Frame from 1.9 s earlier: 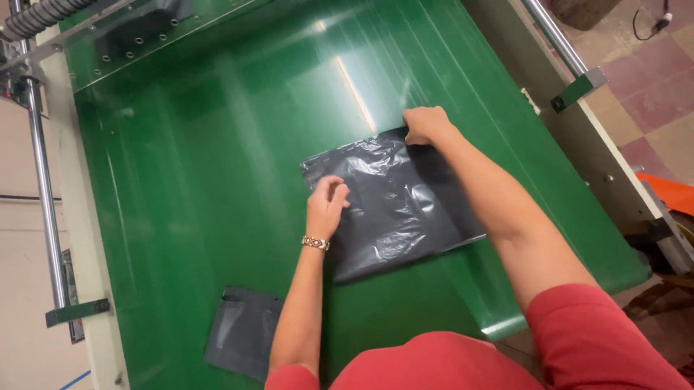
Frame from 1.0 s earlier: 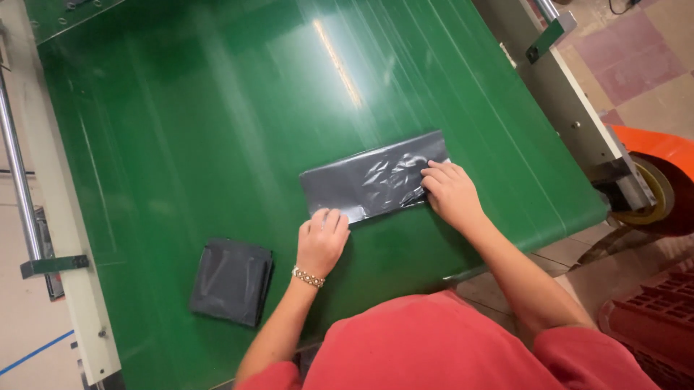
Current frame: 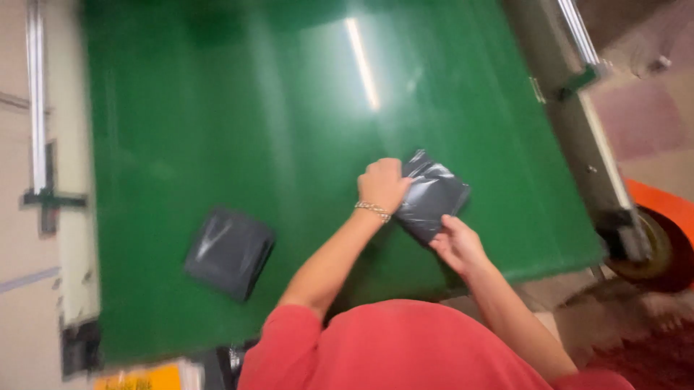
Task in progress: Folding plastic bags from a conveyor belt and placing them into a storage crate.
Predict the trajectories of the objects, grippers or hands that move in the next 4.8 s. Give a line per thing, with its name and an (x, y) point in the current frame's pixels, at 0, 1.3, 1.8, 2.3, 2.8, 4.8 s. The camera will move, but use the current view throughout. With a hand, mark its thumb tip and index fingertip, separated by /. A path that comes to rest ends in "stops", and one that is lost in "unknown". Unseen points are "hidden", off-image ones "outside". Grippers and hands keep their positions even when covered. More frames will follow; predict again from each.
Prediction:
black plastic bag: (430, 197) (225, 238) (244, 240) (256, 326) outside hidden
folded black plastic bag: (230, 252) (226, 262) (236, 233) (260, 314) outside hidden
left hand: (409, 180)/(396, 174) (193, 222)/(191, 224) (230, 229)/(209, 220) (245, 308)/(248, 299) outside (328, 375)/(314, 356)
right hand: (443, 217)/(443, 218) (239, 236)/(245, 225) (252, 244)/(266, 227) (273, 337)/(261, 292) outside unknown

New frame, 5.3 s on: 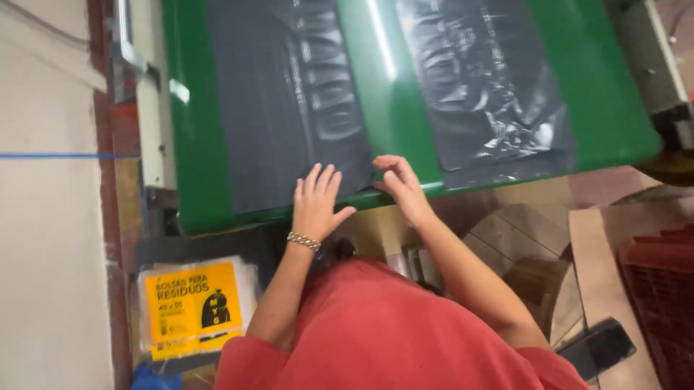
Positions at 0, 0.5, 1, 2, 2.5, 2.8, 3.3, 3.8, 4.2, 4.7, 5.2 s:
black plastic bag: (287, 92) (275, 94) (287, 84) (298, 74) (292, 57) (294, 63) (299, 79) (292, 96) (300, 104) (314, 128) (337, 126)
left hand: (354, 212)/(339, 175) (337, 180)/(333, 173) (255, 214)/(259, 203) (236, 50)/(219, 40) (248, 147)/(236, 143) (250, 145)/(239, 133) (332, 105)/(323, 85) (207, 95)/(249, 97) (253, 141)/(237, 116) (296, 184)/(286, 182) (309, 114)/(300, 120)
right hand: (388, 173)/(381, 161) (365, 171)/(348, 139) (366, 178)/(366, 170) (329, 44)/(336, 13) (372, 117)/(380, 96) (375, 112)/(380, 90) (327, 49)/(336, 23) (347, 111)/(340, 103) (351, 117)/(346, 121) (305, 172)/(292, 160) (350, 144)/(349, 143)

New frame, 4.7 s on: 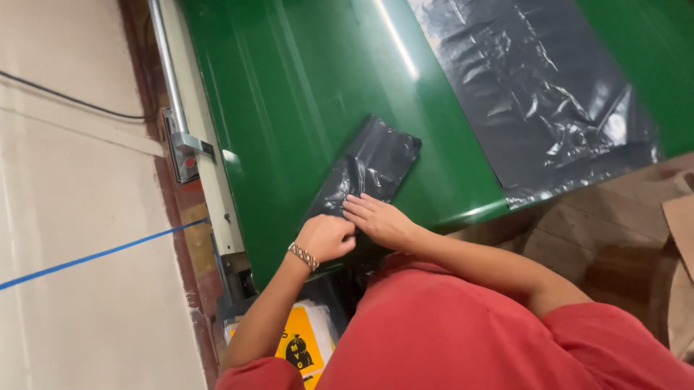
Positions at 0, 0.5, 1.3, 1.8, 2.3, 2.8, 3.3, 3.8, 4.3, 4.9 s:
black plastic bag: (363, 179) (381, 165) (365, 181) stops
black plastic bag: (531, 76) (531, 76) (492, 71) (497, 72) (498, 76) (502, 76) (497, 68) (506, 66) (502, 75) (476, 72)
left hand: (355, 234)/(344, 233) (353, 161)/(345, 167) (565, 103)/(554, 74) (616, 140)/(605, 102) (610, 116)/(607, 112) (628, 139)/(624, 128) (630, 168)/(623, 137) (525, 191)/(521, 147) (486, 139)/(484, 133) (443, 26)/(431, 31)
right hand: (362, 222)/(347, 213) (398, 179)/(396, 178) (604, 89)/(611, 89) (614, 88)/(622, 70) (643, 95)/(634, 89) (660, 77)/(645, 89) (598, 99)/(620, 89) (644, 63)/(653, 28) (641, 94)/(624, 80) (539, 12)/outside

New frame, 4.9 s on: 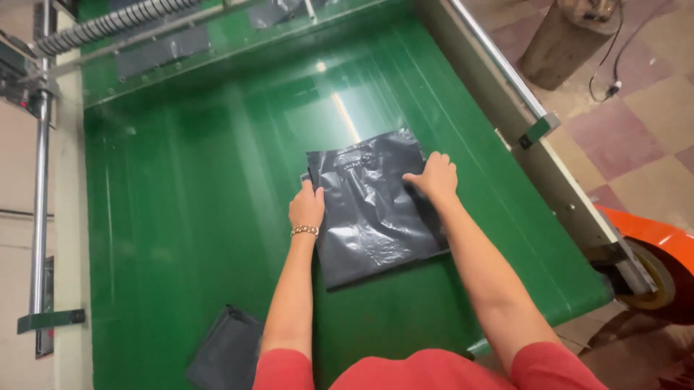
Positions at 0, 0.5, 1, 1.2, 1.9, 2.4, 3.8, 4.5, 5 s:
black plastic bag: (228, 352) (228, 352) (228, 352) (228, 352) (228, 352) (228, 352) (246, 351) (249, 339) (258, 356)
black plastic bag: (374, 208) (372, 199) (381, 238) (383, 235) (387, 239) (403, 259) (300, 347) (235, 342) (240, 378)
left hand: (321, 189)/(312, 190) (381, 217)/(376, 207) (300, 235)/(310, 225) (328, 261)/(303, 234) (339, 286)/(337, 279) (403, 317)/(392, 313) (211, 343)/(202, 341) (187, 326)/(199, 328) (240, 355)/(223, 346)
right hand: (406, 180)/(432, 164) (408, 161)/(414, 155) (448, 222)/(437, 216) (459, 232)/(438, 215) (461, 251)/(449, 248) (400, 311)/(385, 297) (314, 345)/(319, 333) (258, 337)/(264, 328) (245, 373)/(261, 318)

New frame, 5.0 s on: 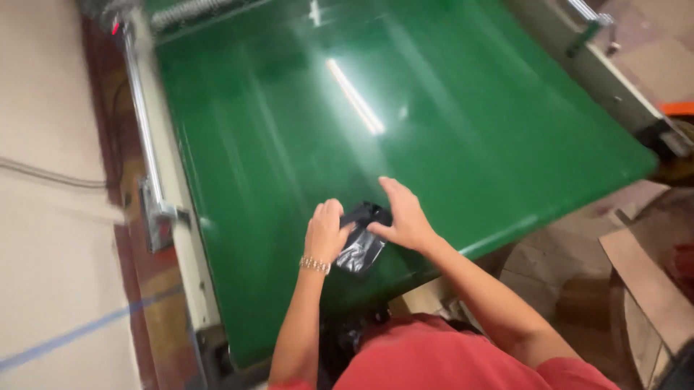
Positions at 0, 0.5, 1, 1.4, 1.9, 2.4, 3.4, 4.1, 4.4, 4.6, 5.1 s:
black plastic bag: (359, 238) (526, 259) outside outside outside hidden hidden hidden hidden hidden hidden
black plastic bag: (361, 238) (551, 275) outside outside outside hidden hidden hidden hidden hidden hidden
black plastic bag: hidden hidden hidden (525, 129) (525, 129) (525, 129) (480, 117) (503, 98) (498, 100) stops
left hand: (354, 226)/(341, 216) (532, 243)/(516, 201) outside (670, 346)/(665, 349) (636, 334)/(631, 333) (568, 298)/(560, 295) (525, 200)/(516, 190) (535, 182)/(518, 163) (528, 172)/(516, 165) (537, 186)/(524, 170) (525, 183)/(519, 170)
right hand: (369, 228)/(380, 181) (595, 274)/(591, 266) outside outside outside outside (551, 169)/(562, 160) (568, 137)/(557, 135) (555, 141)/(550, 136) (546, 140)/(534, 134) (553, 136)/(543, 128)

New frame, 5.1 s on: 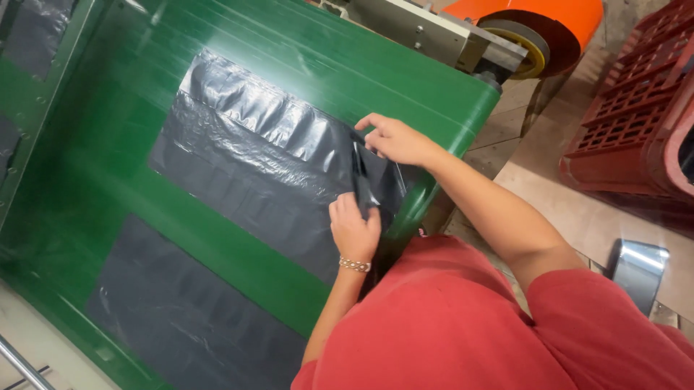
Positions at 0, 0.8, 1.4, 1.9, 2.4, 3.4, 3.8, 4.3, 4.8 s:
black plastic bag: (276, 165) (275, 165) (272, 169) (258, 177) (254, 190) (250, 145) (252, 151) (265, 179) (260, 168)
left hand: (373, 209)/(358, 200) (376, 203)/(363, 195) (364, 175)/(341, 150) (390, 274)/(350, 233) (310, 291)/(304, 281) (220, 156)/(195, 156) (244, 161)/(245, 152) (249, 233)/(225, 225) (253, 226)/(249, 221)
right hand: (370, 140)/(358, 131) (383, 140)/(377, 129) (380, 166)/(395, 141) (372, 159)/(363, 123) (399, 174)/(372, 164) (266, 97)/(273, 73) (273, 96)/(265, 81) (320, 134)/(295, 128) (318, 123)/(300, 121)

